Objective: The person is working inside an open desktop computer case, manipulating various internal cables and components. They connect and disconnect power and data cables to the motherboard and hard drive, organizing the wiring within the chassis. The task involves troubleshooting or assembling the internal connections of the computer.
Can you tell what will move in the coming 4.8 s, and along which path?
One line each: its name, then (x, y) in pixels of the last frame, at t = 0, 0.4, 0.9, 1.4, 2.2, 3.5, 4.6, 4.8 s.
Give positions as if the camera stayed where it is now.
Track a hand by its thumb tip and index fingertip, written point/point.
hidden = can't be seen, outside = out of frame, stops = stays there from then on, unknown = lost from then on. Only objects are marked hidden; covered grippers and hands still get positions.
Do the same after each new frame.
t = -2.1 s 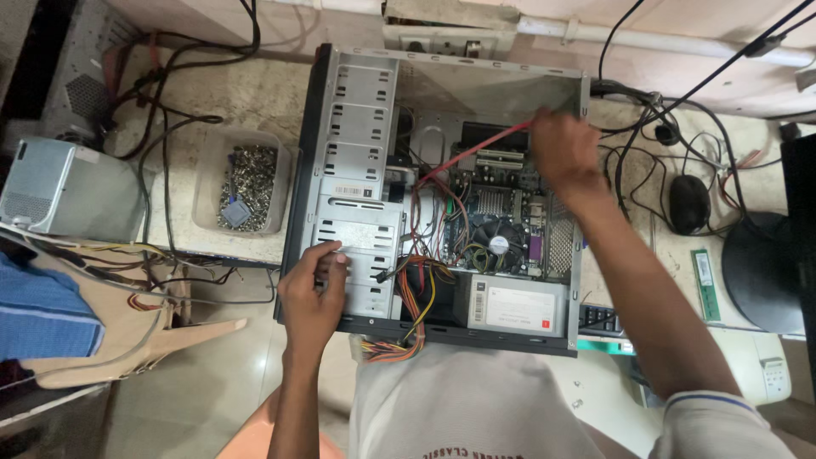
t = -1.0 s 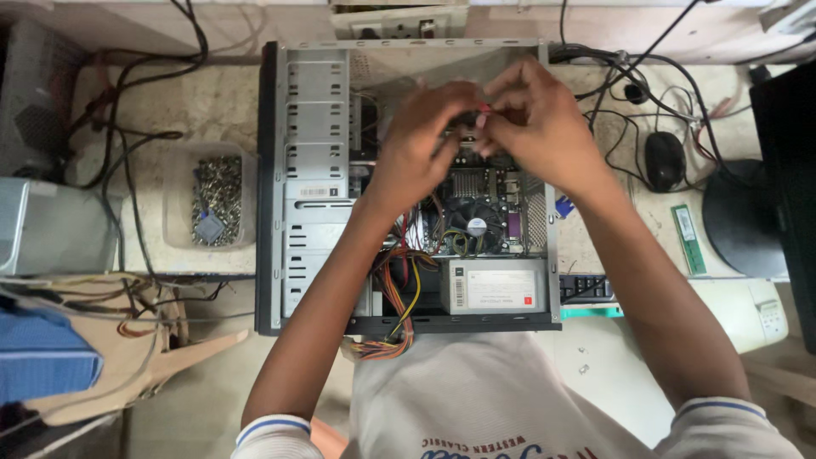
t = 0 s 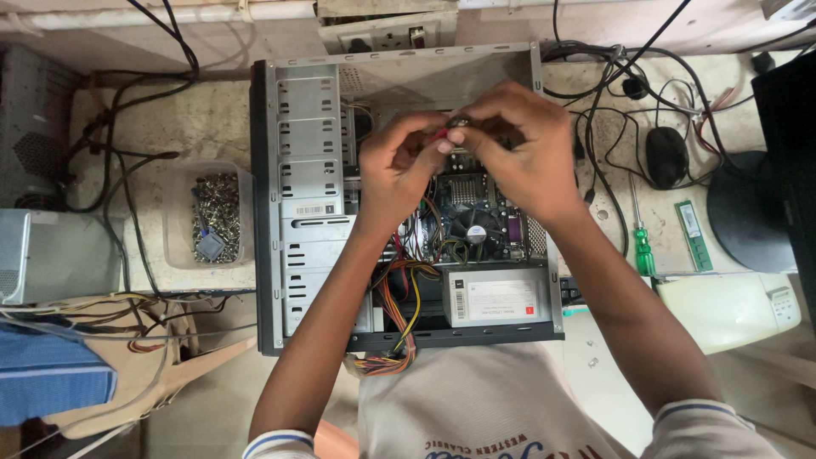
red SATA data cable: (442, 133) (417, 110) hidden hidden hidden (431, 130) hidden hidden
left hand: (446, 143)/(445, 125) (433, 111)/(428, 101) (406, 134)/(408, 130) (409, 141)/(408, 131) (413, 142)/(410, 144) (436, 141)/(442, 127) (397, 148)/(407, 141) (397, 146)/(408, 141)
right hand: (456, 133)/(467, 119) (488, 163)/(486, 135) (478, 231)/(491, 197) (475, 233)/(491, 196) (475, 236)/(489, 200) (462, 143)/(464, 133) (491, 283)/(501, 248) (490, 284)/(501, 248)

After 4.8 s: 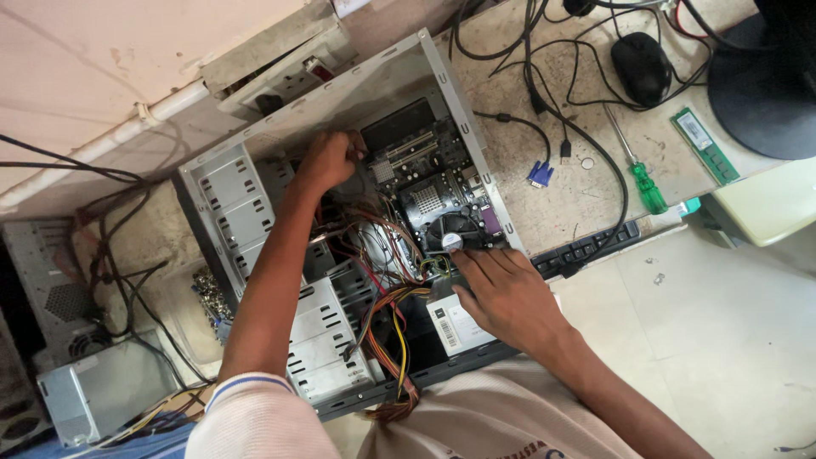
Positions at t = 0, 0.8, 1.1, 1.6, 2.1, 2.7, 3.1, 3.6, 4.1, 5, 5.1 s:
red SATA data cable: hidden hidden (368, 140) (348, 154) stops
red SATA data cable: hidden hidden hidden (356, 205) (407, 228) (358, 253) (337, 230) (370, 264) (354, 260) (346, 239) (346, 239)
left hand: (349, 161)/(359, 152) (361, 159)/(363, 152) (372, 165)/(362, 134) (235, 360)/(217, 350) (236, 366)/(220, 357) (339, 300)/(316, 286) (392, 264)/(384, 245) (358, 223)/(351, 212) (354, 163)/(350, 157) (353, 151)/(353, 154) (351, 153)/(354, 155)
right hand: (457, 289)/(458, 250) (455, 289)/(457, 254) (434, 260)/(434, 241) (386, 208)/(380, 205) (411, 178)/(420, 174) (388, 253)/(399, 248) (400, 273)/(392, 262) (385, 278)/(392, 265) (461, 245)/(464, 239) (461, 255)/(464, 246) (460, 254)/(463, 246)

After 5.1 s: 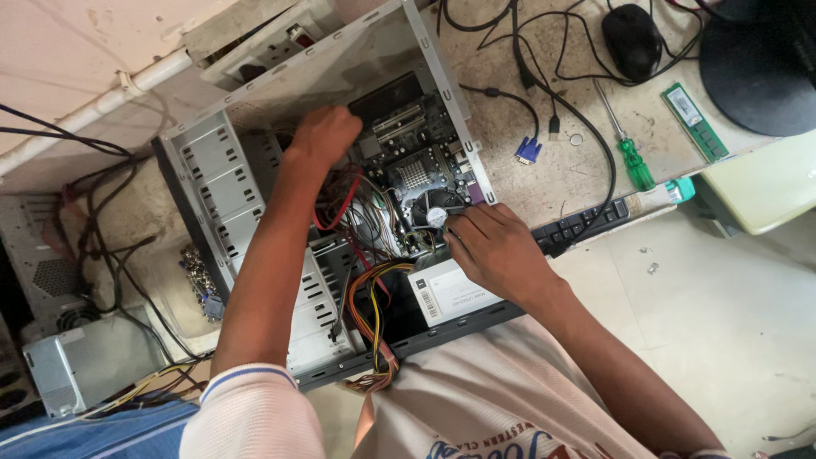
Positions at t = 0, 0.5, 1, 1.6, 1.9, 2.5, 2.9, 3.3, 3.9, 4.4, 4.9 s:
red SATA data cable: (337, 222) (327, 218) (331, 229) (337, 230) (333, 251) (337, 238) (317, 243) (316, 246) (317, 247) (319, 244) (347, 236)
left hand: (339, 132)/(343, 134) (345, 129)/(347, 131) (333, 135)/(336, 137) (347, 135)/(351, 136) (378, 175)/(376, 168) (364, 154)/(361, 152) (339, 133)/(349, 124) (331, 127)/(336, 108) (335, 135)/(341, 126) (342, 135)/(343, 135) (359, 130)/(359, 131)
right hand: (448, 238)/(451, 230) (448, 238)/(450, 228) (448, 239)/(450, 229) (450, 241)/(450, 229) (418, 195)/(411, 169) (398, 156)/(391, 142) (437, 230)/(432, 209) (435, 225)/(430, 200) (437, 223)/(428, 198) (438, 224)/(429, 200) (439, 231)/(429, 204)

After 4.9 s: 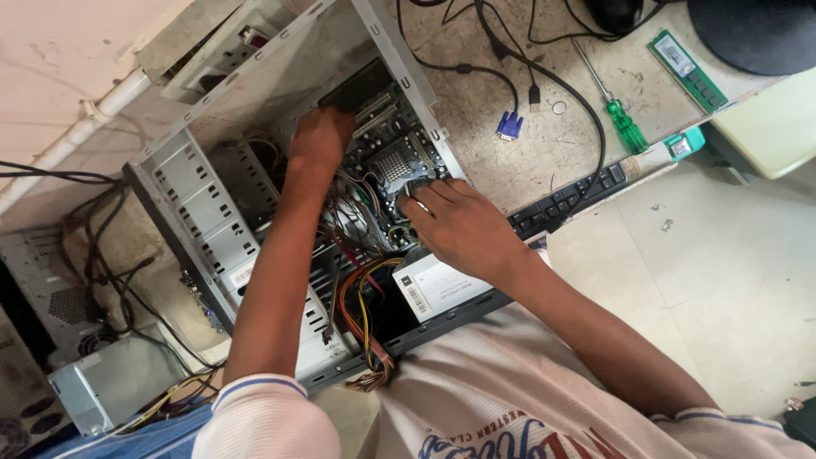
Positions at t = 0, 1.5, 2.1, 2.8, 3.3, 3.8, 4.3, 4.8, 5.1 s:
red SATA data cable: (337, 237) (289, 243) (245, 328) (171, 290) (305, 202) (353, 157) (358, 147) (254, 260) (254, 260)
left hand: (338, 128)/(339, 130) (356, 198)/(364, 186) (376, 220)/(372, 215) (366, 208)/(369, 222) (220, 257)/(208, 251) (215, 240)/(177, 244) (219, 241)/(181, 243) (225, 244)/(185, 242) (220, 248)/(178, 245)
right hand: (420, 230)/(406, 203) (399, 187)/(395, 188) (335, 213)/(335, 209) (317, 217)/(317, 206) (327, 182)/(319, 167) (327, 184)/(323, 173) (317, 183)/(318, 178) (324, 184)/(295, 161) (372, 245)/(365, 242)

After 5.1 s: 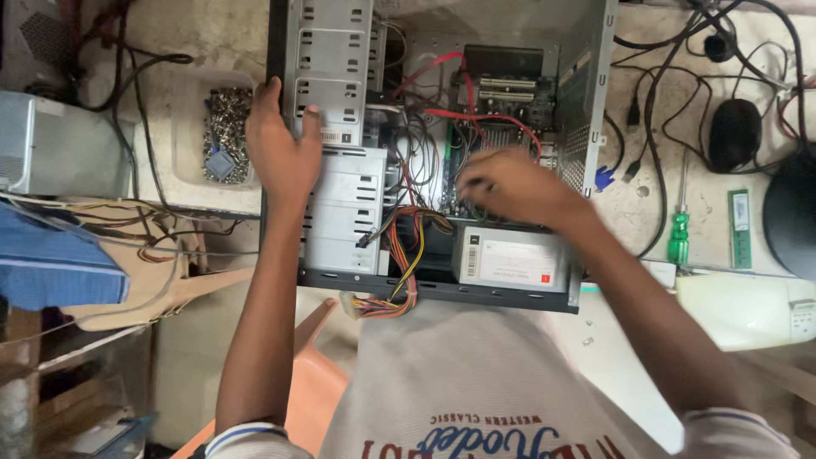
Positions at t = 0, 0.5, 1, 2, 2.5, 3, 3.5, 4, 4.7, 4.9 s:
thin wire bundle with small black connector: (418, 179) (396, 191) (502, 123) (482, 141) (486, 143) (473, 20) (476, 59) (473, 86) (440, 63) (437, 70)
left hand: (309, 112)/(271, 81) (313, 219)/(310, 201) (347, 211)/(345, 195) (430, 100)/(441, 93) (441, 114)/(453, 115) (444, 39)/(439, 33) (431, 101)/(447, 80) (490, 88)/(489, 53) (442, 66)/(440, 38) (435, 73)/(433, 50)
right hand: (467, 194)/(459, 188) (392, 238)/(386, 218) (516, 106)/(518, 102) (512, 195)/(510, 188) (503, 194)/(501, 182) (524, 142)/(515, 143) (502, 38)/(491, 36) (476, 101)/(492, 91) (567, 145)/(580, 123) (568, 149)/(579, 129)

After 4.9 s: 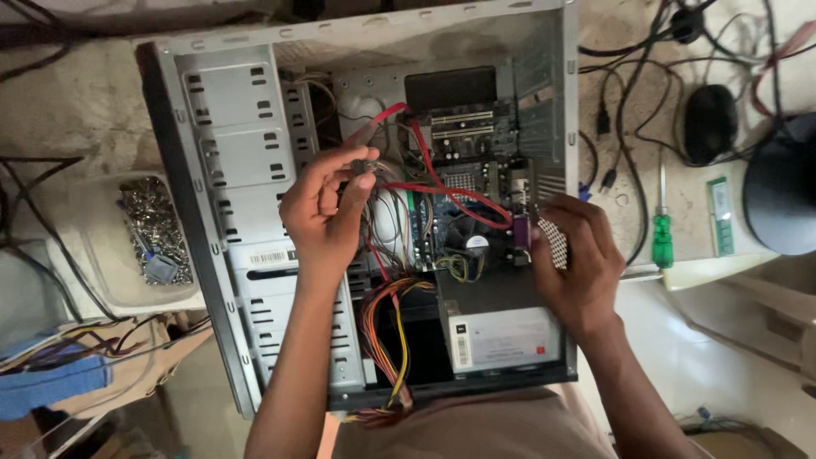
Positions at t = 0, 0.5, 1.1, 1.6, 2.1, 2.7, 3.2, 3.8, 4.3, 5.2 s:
thin wire bundle with small black connector: (370, 167) (371, 170) (370, 168) (377, 159) (377, 164) (385, 167) stops
left hand: (368, 176)/(359, 152) (372, 182)/(359, 156) (374, 182)/(364, 157) (374, 180)/(366, 155) (370, 184)/(368, 162) (390, 181)/(375, 157) (387, 178)/(375, 156) (395, 179)/(375, 155) (390, 179)/(375, 164) (392, 182)/(373, 164)
right hand: (537, 231)/(546, 214) (542, 221)/(547, 211) (548, 227)/(555, 220) (552, 246)/(559, 236) (554, 249)/(562, 241) (561, 248)/(569, 242) (559, 251)/(568, 238) (549, 236)/(559, 230) (549, 240)/(557, 234) (555, 245)/(563, 238)

